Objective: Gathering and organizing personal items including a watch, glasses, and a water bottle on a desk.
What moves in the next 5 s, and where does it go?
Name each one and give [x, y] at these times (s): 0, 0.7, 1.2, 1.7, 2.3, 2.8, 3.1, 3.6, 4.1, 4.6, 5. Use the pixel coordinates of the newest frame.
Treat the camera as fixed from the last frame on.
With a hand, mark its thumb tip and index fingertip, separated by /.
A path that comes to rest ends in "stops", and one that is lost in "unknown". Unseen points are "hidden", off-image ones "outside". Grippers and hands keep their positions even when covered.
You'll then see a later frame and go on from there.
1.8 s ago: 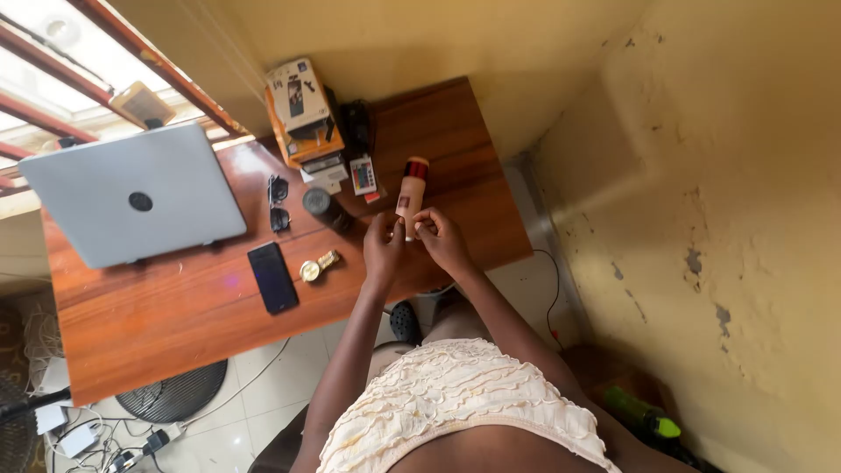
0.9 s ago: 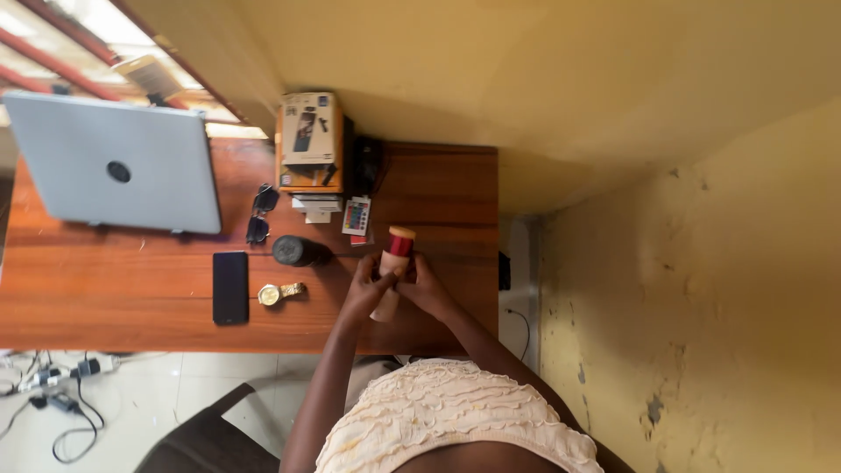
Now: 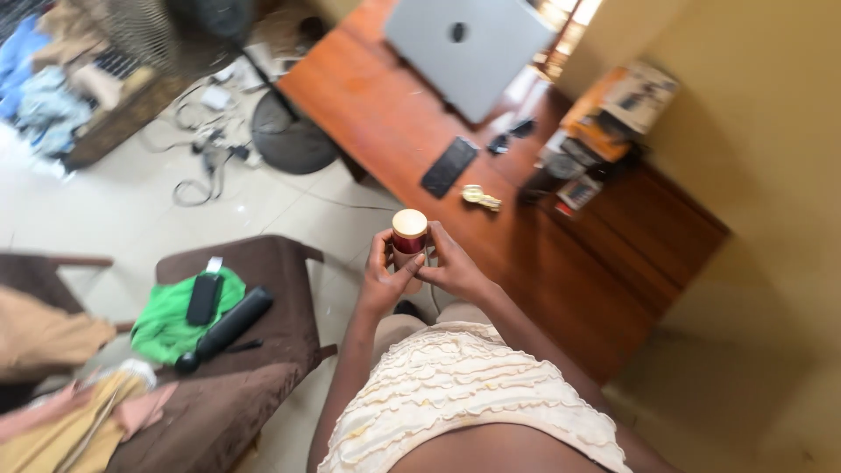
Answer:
peach spray bottle with red cap: [409, 246] [245, 215] [159, 114] [34, 94] outside outside outside outside outside outside outside
left hand: [421, 259]/[403, 232] [261, 221]/[237, 210] [175, 115]/[147, 111] [45, 89]/[26, 94] outside outside outside outside outside outside outside
right hand: [408, 268]/[413, 230] [261, 232]/[241, 199] [179, 130]/[150, 98] [57, 105]/[23, 79] outside outside outside outside outside outside outside

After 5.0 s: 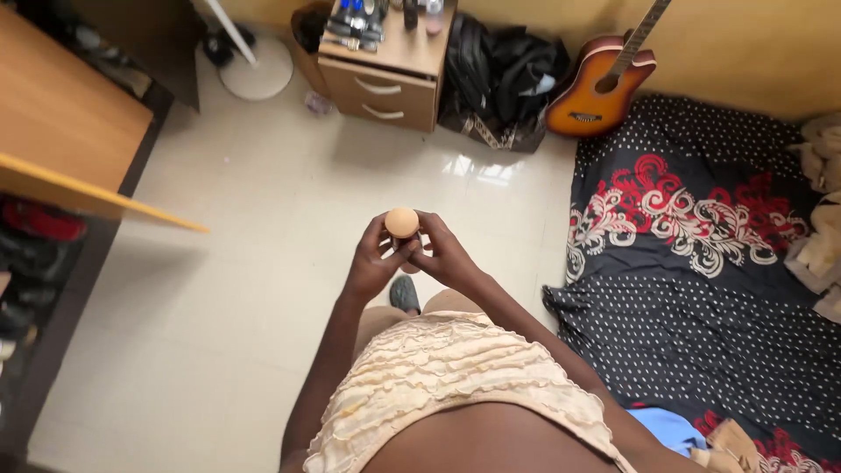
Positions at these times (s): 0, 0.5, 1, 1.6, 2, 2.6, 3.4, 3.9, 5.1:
peach spray bottle with red cap: [402, 230] [368, 74] outside outside outside outside outside outside hidden
left hand: [415, 245]/[402, 217] [378, 80]/[370, 61] outside outside outside outside outside outside [339, 181]/[351, 192]
right hand: [405, 249]/[408, 214] [369, 97]/[373, 65] outside outside outside outside outside outside [331, 183]/[342, 190]

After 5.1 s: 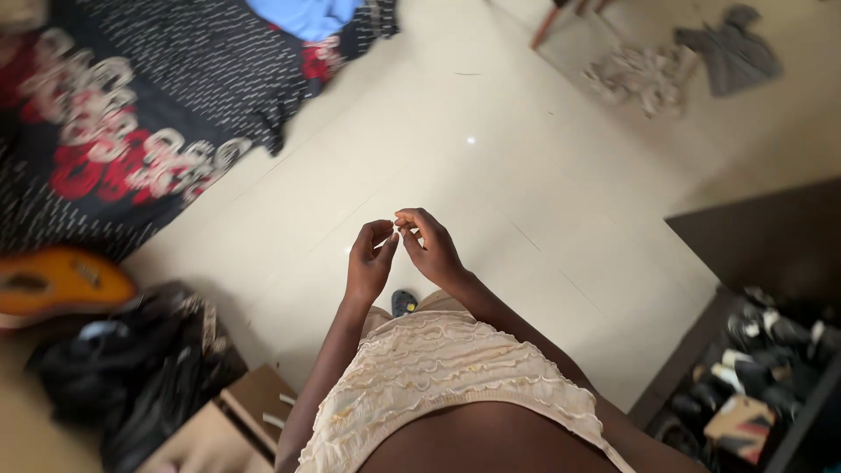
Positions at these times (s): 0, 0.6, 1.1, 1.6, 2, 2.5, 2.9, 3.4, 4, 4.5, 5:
left hand: [395, 236]/[391, 226] [434, 50]/[433, 48] outside outside outside outside outside outside outside outside outside
right hand: [404, 233]/[398, 215] [449, 48]/[449, 33] outside outside outside outside outside outside outside outside outside

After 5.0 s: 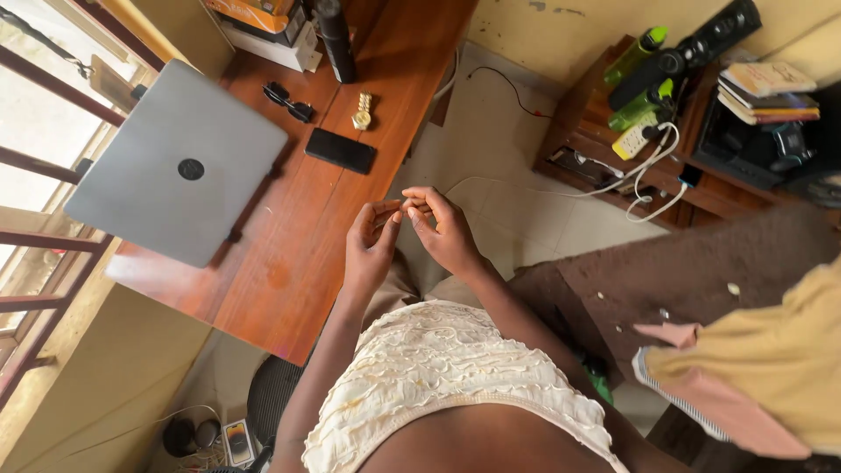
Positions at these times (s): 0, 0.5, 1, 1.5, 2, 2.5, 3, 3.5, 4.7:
black spray can: [336, 39] [336, 39] [336, 39] [336, 38] [328, 43] [357, 214] [422, 391] outside outside
left hand: [398, 216]/[397, 206] [371, 87]/[369, 85] [344, 37]/[312, 26] [341, 32]/[310, 17] [335, 26]/[301, 15] [376, 201]/[349, 212] [427, 370]/[427, 408] outside outside
right hand: [411, 212]/[406, 193] [378, 75]/[373, 61] [347, 4]/outside [335, 17]/outside [329, 17]/outside [381, 201]/[331, 200] [452, 388]/[415, 423] outside outside

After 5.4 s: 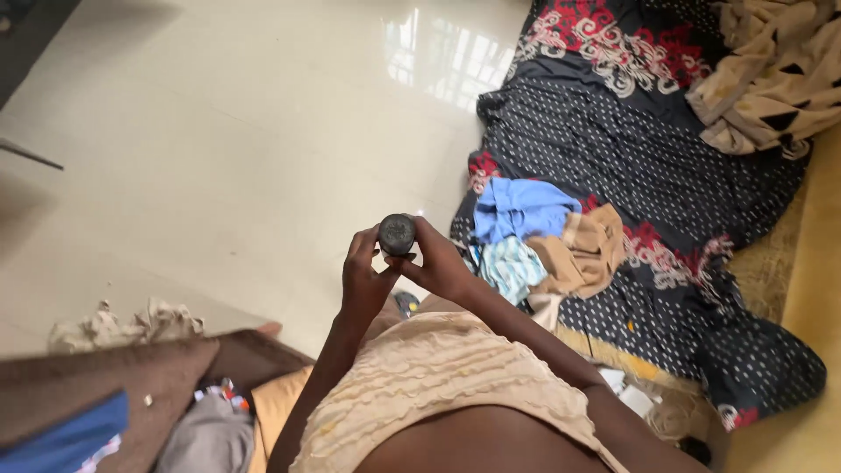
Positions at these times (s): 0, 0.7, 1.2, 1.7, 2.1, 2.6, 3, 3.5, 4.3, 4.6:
black spray can: [397, 239] outside outside outside outside outside outside outside outside outside
left hand: [409, 257]/[390, 224] outside outside outside outside outside outside outside outside outside
right hand: [390, 263]/[398, 227] outside outside outside outside outside outside outside outside outside

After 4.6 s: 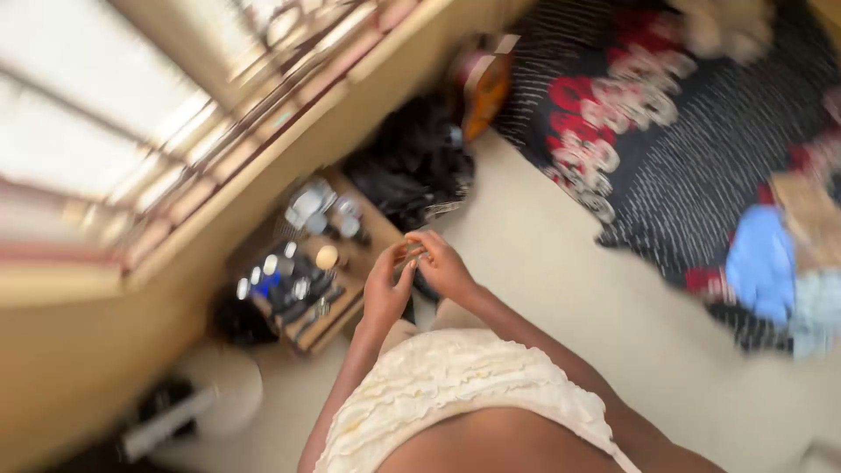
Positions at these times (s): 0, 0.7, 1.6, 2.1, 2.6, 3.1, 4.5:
left hand: [412, 264]/[402, 245] [678, 425]/[691, 405] outside outside outside outside outside
right hand: [424, 258]/[410, 236] [673, 432]/[691, 419] outside outside outside outside outside

